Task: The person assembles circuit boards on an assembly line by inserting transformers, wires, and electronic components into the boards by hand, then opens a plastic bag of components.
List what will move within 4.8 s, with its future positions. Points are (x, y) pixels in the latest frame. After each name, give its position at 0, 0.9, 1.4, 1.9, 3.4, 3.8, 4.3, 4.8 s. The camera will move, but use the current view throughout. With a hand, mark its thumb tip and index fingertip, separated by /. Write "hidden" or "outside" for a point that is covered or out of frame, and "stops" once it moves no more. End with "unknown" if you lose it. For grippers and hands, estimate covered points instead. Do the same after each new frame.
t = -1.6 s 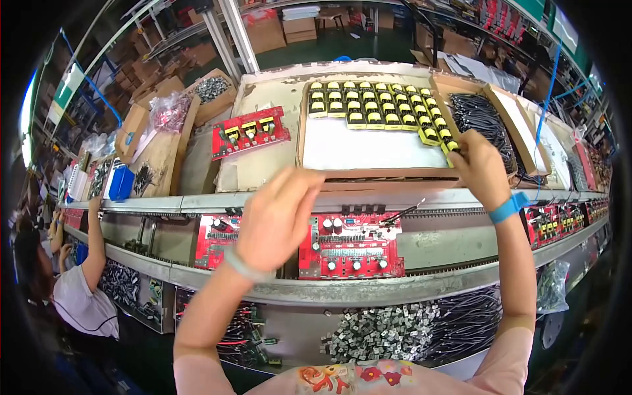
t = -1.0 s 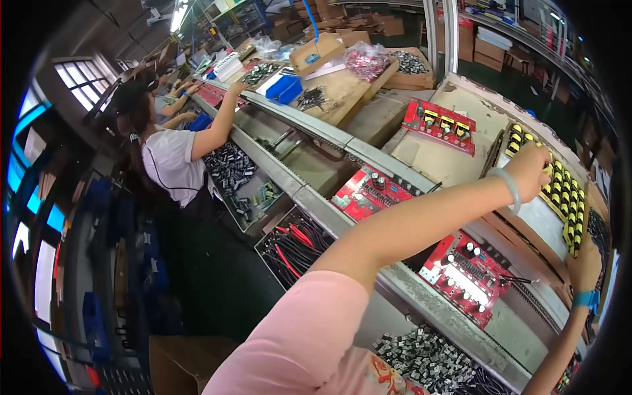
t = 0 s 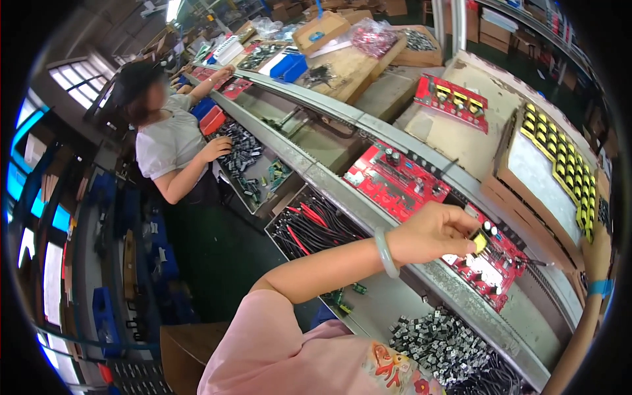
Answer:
yellow transformer: (478, 243) (468, 247) (471, 247) (471, 249) hidden (469, 245) stops
yellow transformer: (590, 235) (559, 281) (516, 270) (487, 260) stops
yellow transformer: hidden (563, 288) (536, 281) hidden hidden (520, 269) (504, 274) (501, 271)
left hand: (471, 249)/(478, 226) (454, 245)/(474, 240) (454, 247)/(474, 242) (455, 252)/(475, 244) (460, 258)/(474, 244) (466, 267)/(491, 254) (465, 273)/(486, 260) (464, 275)/(486, 260)
right hand: (591, 236)/(598, 223) (562, 292)/(560, 263) (510, 286)/(521, 263) (488, 276)/(493, 258) (490, 277)/(491, 252) (513, 286)/(523, 259) (503, 289)/(506, 267) (502, 290)/(503, 266)

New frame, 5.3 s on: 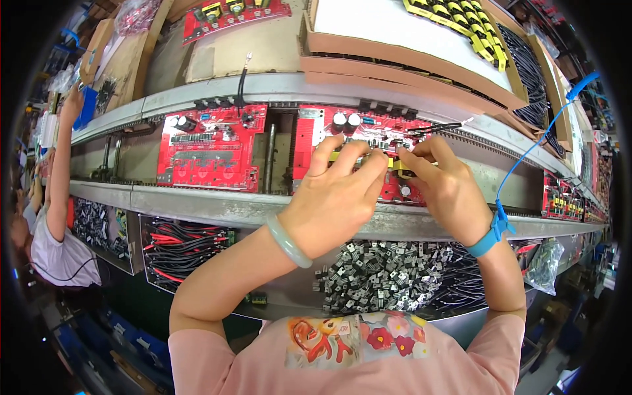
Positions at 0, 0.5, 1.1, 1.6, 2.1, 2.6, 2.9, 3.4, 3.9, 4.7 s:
black wire: hidden hidden hidden (169, 238) (212, 194) (322, 161) (345, 202) (342, 156) (356, 170) (344, 145)
black wire: hidden hidden hidden hidden (520, 240) (484, 219) (481, 219) (423, 139) (374, 164) (364, 140)
left hand: (361, 193)/(379, 162) (181, 223)/(182, 208) (179, 258)/(185, 244) (172, 257)/(173, 249) (230, 197)/(232, 185) (335, 179)/(331, 173) (339, 203)/(352, 198) (343, 181)/(337, 172) (324, 124)/(366, 104) (313, 121)/(324, 115)
right hand: (418, 181)/(403, 154) (432, 184)/(431, 137) (494, 255)/(498, 255) (510, 254)/(509, 246) (503, 257)/(501, 247) (471, 231)/(470, 223) (467, 228)/(464, 218) (420, 191)/(427, 183) (379, 180)/(390, 173) (384, 179)/(379, 174)

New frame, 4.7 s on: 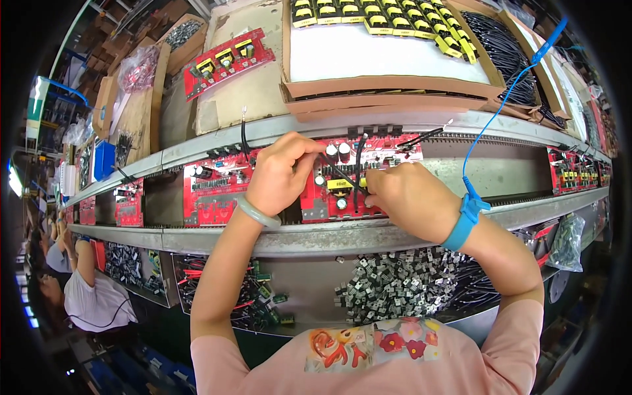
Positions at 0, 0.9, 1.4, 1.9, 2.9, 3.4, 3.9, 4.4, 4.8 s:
red circuit board: (359, 178) (359, 178) (359, 178) (359, 178) (418, 170) (511, 171) (532, 168) (532, 176) (532, 176)
red circuit board: (219, 190) (219, 190) (219, 190) (219, 190) (219, 190) (219, 190) (219, 190) (240, 182) (326, 179)
black wire: (341, 172) (321, 151) (323, 162) (322, 163) hidden hidden hidden hidden hidden
black wire: (358, 163) (338, 171) (331, 170) (331, 160) hidden hidden hidden hidden hidden
left hand: (310, 155)/(319, 148) (303, 162)/(320, 151) (308, 160)/(318, 151) (306, 159)/(313, 152) (319, 178)/(344, 155) (426, 179)/(447, 158) (193, 205)/(194, 195) (198, 208)/(193, 200) (280, 215)/(260, 191)
right hand: (382, 196)/(378, 192) (338, 194)/(356, 189) (341, 197)/(355, 192) (351, 197)/(350, 189) (407, 223)/(415, 212) (456, 183)/(456, 182) (509, 181)/(511, 180) (490, 198)/(494, 193) (350, 284)/(351, 275)

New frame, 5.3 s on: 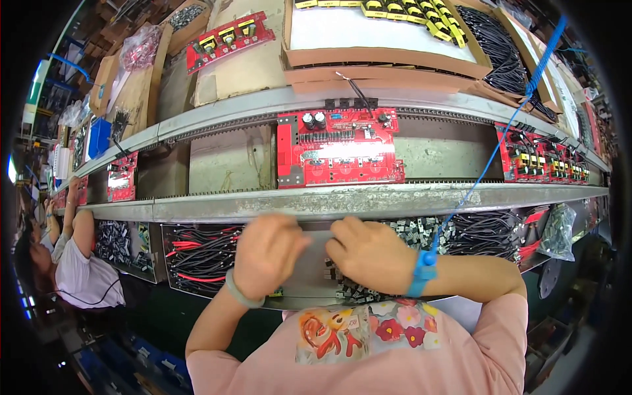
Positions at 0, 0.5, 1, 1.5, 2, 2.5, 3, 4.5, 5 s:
small metal terminal: hidden (402, 181) (385, 179) (384, 177) (385, 179) (382, 177) hidden hidden hidden
small metal terminal: hidden hidden (344, 257) (344, 257) (347, 250) (348, 244) (354, 188) hidden hidden
left hand: (302, 246)/(299, 220) (335, 270)/(349, 258) (342, 244)/(345, 245) (353, 260)/(361, 251) (347, 250)/(356, 248) (348, 243)/(353, 240) (344, 196)/(347, 189) (342, 237)/(351, 228) (338, 245)/(344, 227)
right hand: (345, 257)/(343, 248) (405, 191)/(407, 183) (392, 178)/(396, 174) (392, 177)/(393, 175) (392, 179)/(395, 176) (392, 178)/(394, 175) (389, 183)/(391, 182) (377, 191)/(370, 180) (361, 180)/(362, 176)

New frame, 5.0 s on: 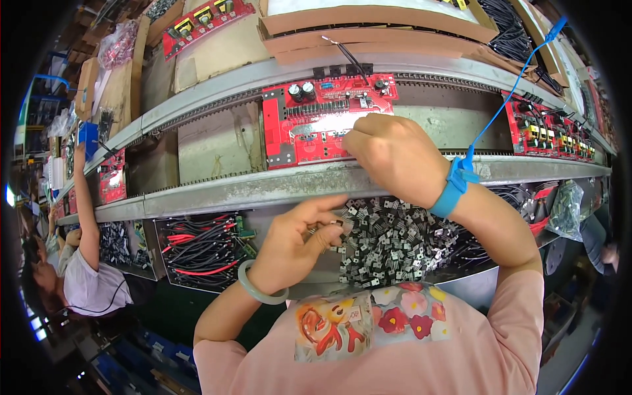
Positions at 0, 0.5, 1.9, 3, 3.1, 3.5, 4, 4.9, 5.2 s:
small metal terminal: hidden hidden hidden (270, 172) (271, 171) (286, 161) (298, 155) hidden hidden
left hand: (339, 227)/(344, 206) (296, 179)/(297, 167) (308, 168)/(321, 155) (273, 176)/(274, 158) (272, 176)/(274, 157) (281, 169)/(282, 159) (291, 161)/(292, 153) (278, 158)/(277, 152) (290, 151)/(289, 142)
right hand: (360, 154)/(360, 149) (353, 190)/(351, 179) (357, 225)/(346, 216) (322, 147)/(327, 145) (323, 149)/(327, 147) (323, 151)/(328, 149) (327, 165)/(326, 159) (268, 233)/(262, 221) (279, 227)/(274, 214)

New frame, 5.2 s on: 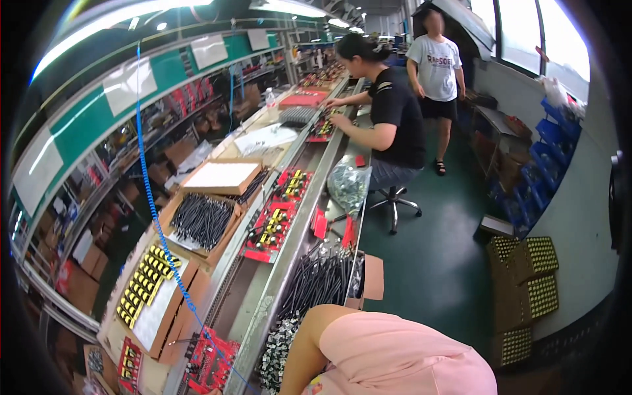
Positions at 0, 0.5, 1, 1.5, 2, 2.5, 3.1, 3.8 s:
left hand: (220, 392)/(217, 390) (210, 383)/(207, 381) (211, 382)/(206, 380) (212, 384)/(208, 381) (210, 389)/(208, 388) outside outside outside
right hand: outside (353, 231)/(352, 219) (422, 89)/(423, 96) (417, 94)/(418, 94) (297, 262)/(290, 252) outside outside outside

